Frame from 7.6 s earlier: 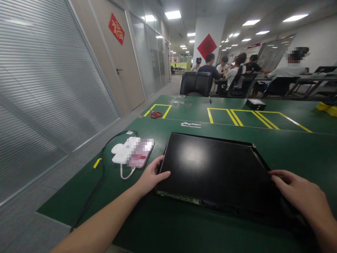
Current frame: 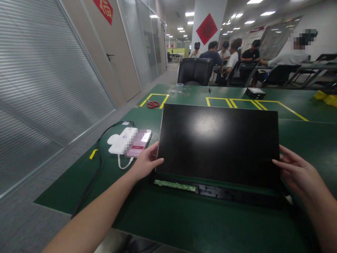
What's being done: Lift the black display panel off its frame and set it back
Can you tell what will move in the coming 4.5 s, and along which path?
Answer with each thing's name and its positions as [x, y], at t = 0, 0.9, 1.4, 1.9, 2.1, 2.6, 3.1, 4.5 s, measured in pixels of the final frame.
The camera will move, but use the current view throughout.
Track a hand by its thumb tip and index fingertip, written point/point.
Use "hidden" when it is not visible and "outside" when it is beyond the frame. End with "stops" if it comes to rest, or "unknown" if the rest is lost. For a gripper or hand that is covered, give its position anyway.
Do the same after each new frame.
black display panel: [217, 144] [217, 148] [216, 149] [217, 149] [217, 149] [216, 149] [216, 149] [215, 154]
left hand: [166, 160]/[166, 143] [166, 163]/[168, 151] [166, 164]/[168, 149] [164, 163]/[167, 147] [164, 163]/[167, 147] [165, 163]/[167, 145] [163, 162]/[163, 143] [164, 163]/[165, 146]
right hand: [270, 162]/[274, 146] [267, 162]/[273, 151] [265, 165]/[270, 151] [266, 165]/[270, 151] [267, 165]/[270, 152] [265, 165]/[270, 152] [264, 163]/[268, 153] [262, 163]/[266, 152]

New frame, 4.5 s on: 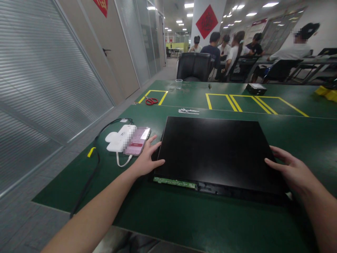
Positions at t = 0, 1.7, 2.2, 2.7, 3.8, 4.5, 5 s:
black display panel: [214, 151] [214, 152] [213, 153] [213, 154] [210, 155] [207, 155] [208, 155]
left hand: [163, 160]/[164, 143] [164, 161]/[166, 148] [164, 161]/[166, 148] [161, 155]/[164, 146] [159, 151]/[154, 140] [162, 152]/[156, 140] [162, 153]/[165, 143]

